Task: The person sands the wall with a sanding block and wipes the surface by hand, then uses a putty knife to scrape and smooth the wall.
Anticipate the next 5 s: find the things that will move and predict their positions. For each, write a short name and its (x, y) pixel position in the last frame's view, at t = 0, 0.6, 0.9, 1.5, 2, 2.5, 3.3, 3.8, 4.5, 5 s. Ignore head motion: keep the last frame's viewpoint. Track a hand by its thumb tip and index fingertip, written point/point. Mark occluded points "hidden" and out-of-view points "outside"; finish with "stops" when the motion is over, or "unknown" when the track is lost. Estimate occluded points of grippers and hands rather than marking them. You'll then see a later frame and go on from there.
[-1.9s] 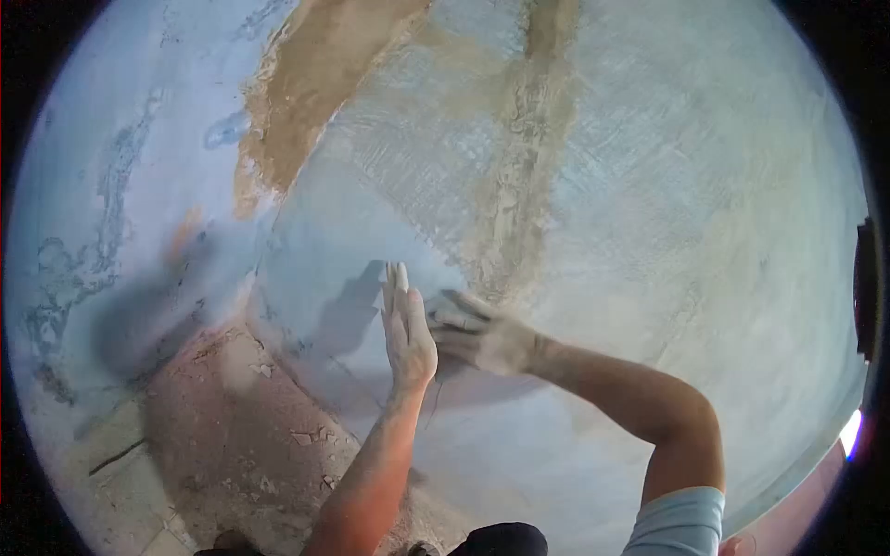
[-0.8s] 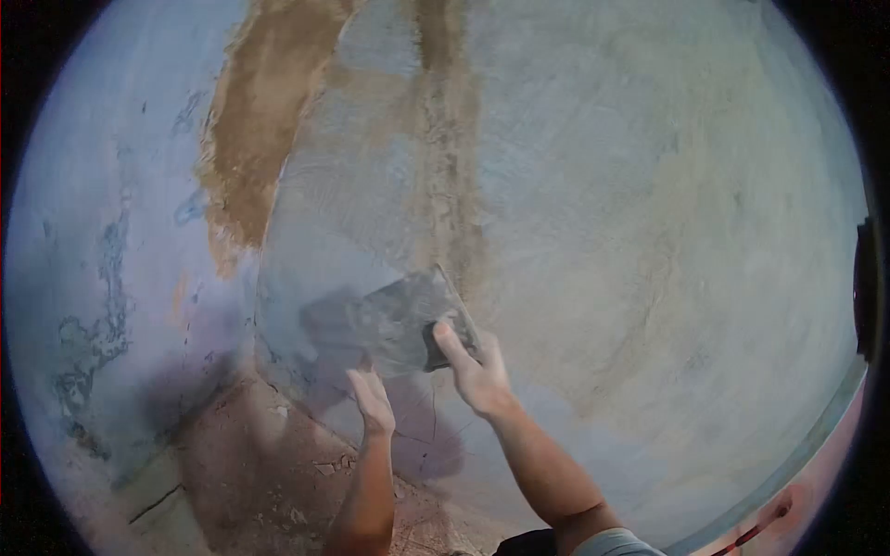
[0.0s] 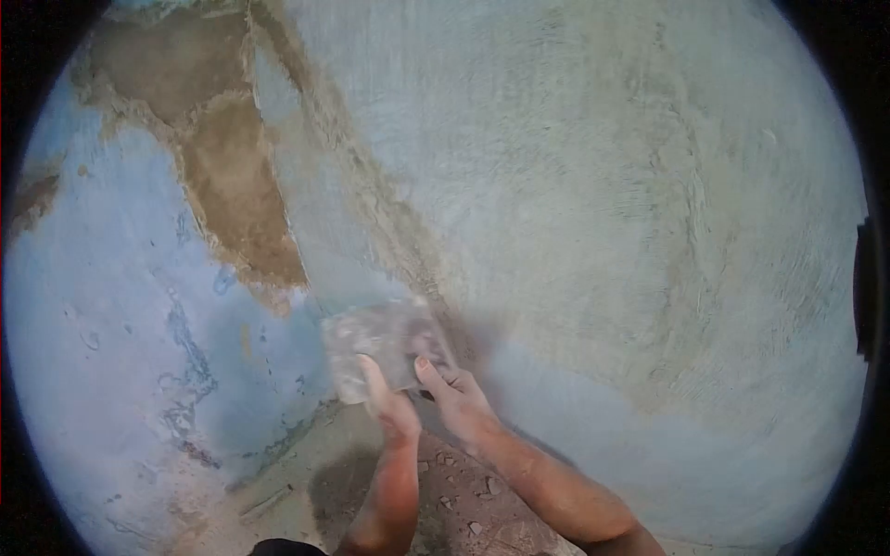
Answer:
gray sandpaper sheet: (387, 350) (435, 270) (370, 112) (447, 320) (428, 244) (404, 201) (435, 300) (402, 245) (416, 267) (366, 157)
left hand: (358, 357)/(371, 337) (458, 265)/(420, 216) (379, 86)/(348, 54) (463, 321)/(438, 274) (451, 236)/(411, 185) (433, 189)/(389, 146) (471, 293)/(442, 247) (442, 230)/(404, 185) (459, 255)/(415, 210) (389, 127)/(355, 98)
right hand: (418, 360)/(410, 346) (746, 320)/(707, 278) (755, 341)/(719, 290) (714, 327)/(666, 290) (721, 322)/(676, 277) (670, 315)/(619, 277) (602, 300)/(567, 271) (570, 298)/(548, 275) (569, 303)/(541, 275) (567, 291)/(541, 271)

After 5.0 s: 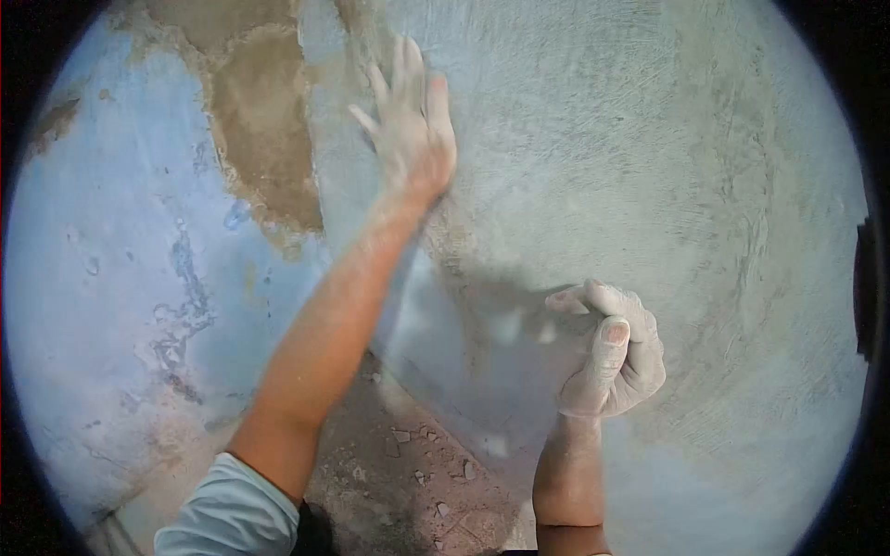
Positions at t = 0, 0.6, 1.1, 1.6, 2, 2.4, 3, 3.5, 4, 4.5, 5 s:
gray sandpaper sheet: (410, 111) (447, 220) (432, 215) (417, 142) (448, 303) (437, 191) (413, 140) (431, 219) (457, 315) (454, 271) (414, 152)
left hand: (442, 83)/(409, 47) (476, 217)/(414, 165) (445, 213)/(418, 185) (426, 124)/(401, 81) (467, 301)/(456, 252) (452, 171)/(424, 121) (432, 120)/(403, 82) (450, 204)/(422, 156) (477, 314)/(466, 264) (476, 257)/(447, 207) (431, 122)/(397, 89)
right hand: (610, 310)/(585, 280) (628, 317)/(594, 282) (583, 307)/(573, 288) (577, 311)/(573, 293) (587, 302)/(567, 278) (576, 305)/(569, 285) (579, 305)/(572, 285) (589, 310)/(562, 288) (580, 304)/(552, 282) (578, 302)/(555, 281) (571, 302)/(557, 282)

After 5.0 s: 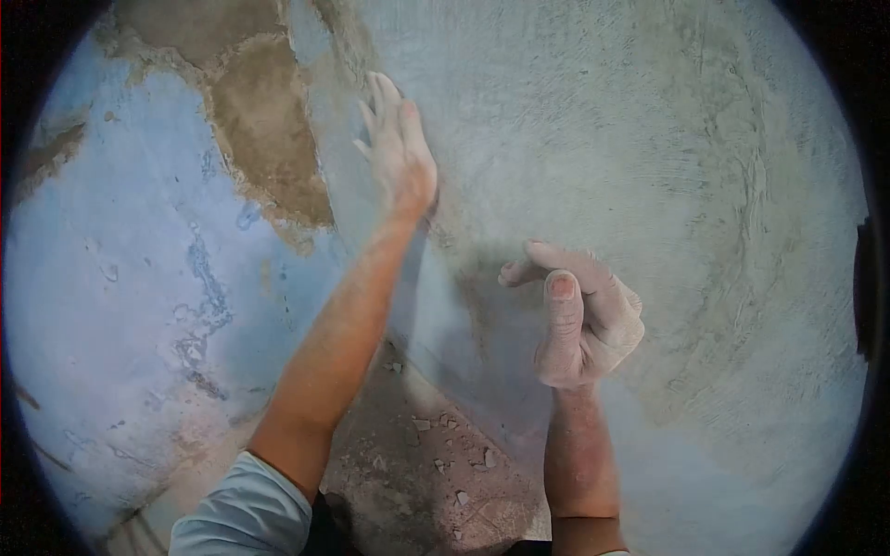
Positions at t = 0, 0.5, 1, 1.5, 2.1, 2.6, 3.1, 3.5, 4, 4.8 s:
gray sandpaper sheet: (400, 136) (429, 183) (450, 315) (442, 244) (398, 138) (386, 146) (445, 312) (392, 194) (394, 210) (383, 173)
left hand: (411, 106)/(379, 79) (455, 163)/(419, 114) (477, 321)/(463, 276) (470, 231)/(445, 180) (423, 121)/(397, 82) (404, 130)/(384, 95) (463, 318)/(449, 280) (407, 172)/(394, 136) (416, 189)/(396, 154) (398, 149)/(383, 119)
right hand: (548, 264)/(533, 244) (559, 267)/(532, 245) (557, 255)/(530, 237) (558, 258)/(530, 237) (554, 259)/(527, 239) (546, 267)/(522, 248) (542, 253)/(512, 231) (533, 259)/(510, 237) (541, 266)/(520, 245) (528, 257)/(504, 234)

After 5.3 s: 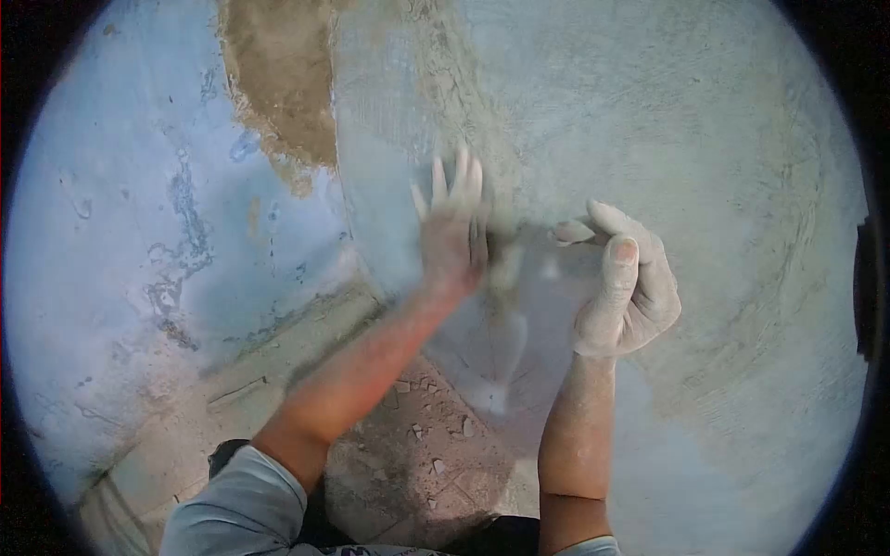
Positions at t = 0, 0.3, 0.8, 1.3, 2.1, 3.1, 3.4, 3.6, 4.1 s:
gray sandpaper sheet: (453, 215) (448, 163) (356, 218) (515, 126) (437, 116) (422, 21) (444, 160) outside (431, 61)
left hand: (486, 206)/(473, 159) (485, 173)/(473, 127) (356, 214)/(381, 185) (402, 151)/(445, 152) (424, 191)/(402, 161) (413, 175)/(398, 140) (407, 174)/(392, 138) (412, 172)/(397, 138) (402, 174)/(391, 142)
right hand: (623, 234)/(589, 206) (600, 235)/(569, 209) (491, 313)/(509, 250) (494, 124)/(535, 111) (444, 155)/(406, 124) (432, 33)/(385, 18) (453, 208)/(423, 186) (410, 22)/(377, 6) (443, 91)/(393, 58)

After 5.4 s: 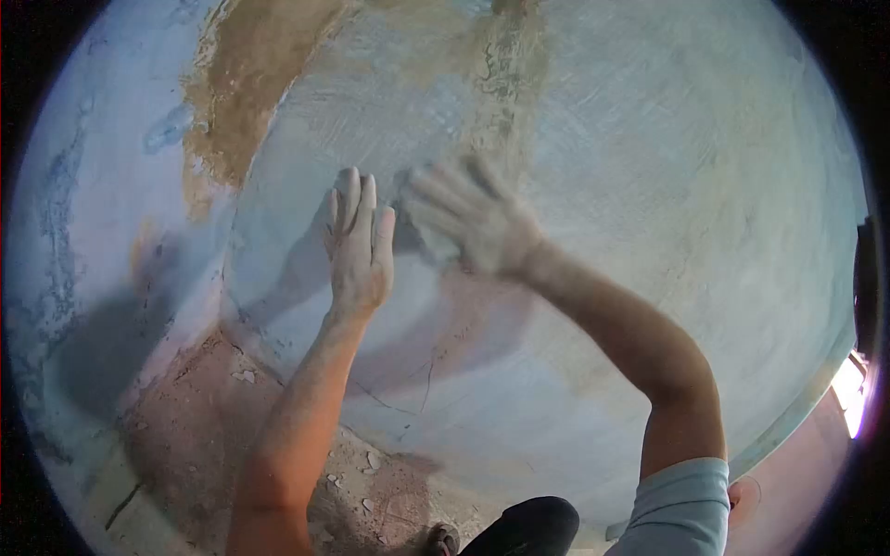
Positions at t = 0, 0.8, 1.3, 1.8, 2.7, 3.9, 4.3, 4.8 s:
gray sandpaper sheet: (448, 215) (574, 67) (468, 244) (561, 89) (454, 245) (452, 111) (530, 54) (416, 244)
left hand: (385, 213)/(367, 178) (400, 232)/(388, 193) unknown
right hand: (436, 254)/(402, 205) (562, 72)/(535, 33) (464, 284)/(420, 256) (542, 100)/(533, 51) (444, 272)/(408, 236) (434, 125)/(411, 79) (525, 74)/(498, 29) (415, 300)/(373, 263)

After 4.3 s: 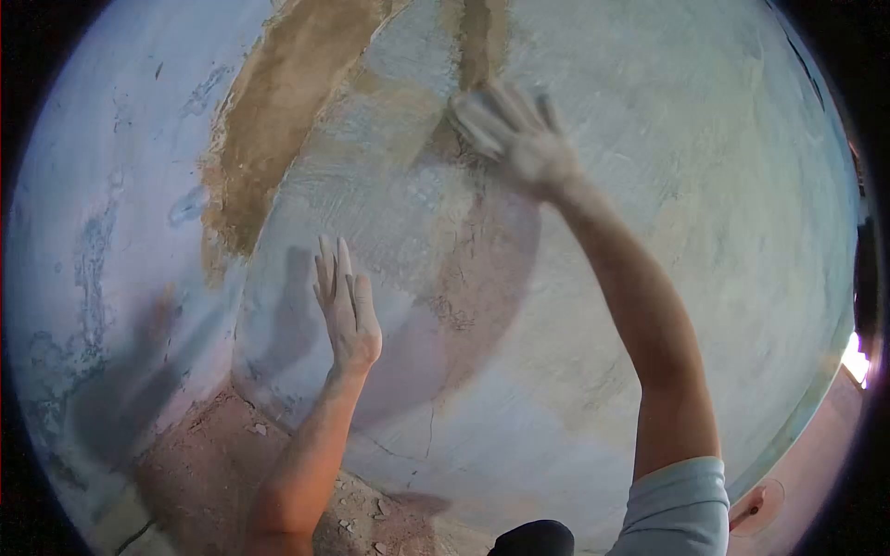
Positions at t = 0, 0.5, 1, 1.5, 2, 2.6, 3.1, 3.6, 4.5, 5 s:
gray sandpaper sheet: (494, 128) (410, 306) (476, 176) (586, 127) (453, 304) (456, 293) (595, 127) (504, 229) (592, 121) (502, 254)
left hand: (360, 276)/(340, 238) (373, 279)/(354, 243) (361, 274)/(344, 239) (374, 281)/(361, 245) (387, 281)/(372, 245) (399, 286)/(386, 251) (399, 286)/(388, 251) (406, 287)/(393, 249) (424, 287)/(411, 249) (424, 288)/(413, 251)
right hand: (491, 147)/(464, 109) (412, 355)/(373, 324) (455, 197)/(451, 149) (582, 136)/(565, 96) (459, 347)/(421, 322) (448, 320)/(425, 283) (598, 157)/(591, 117) (504, 254)/(488, 220) (587, 156)/(582, 116) (504, 279)/(486, 248)

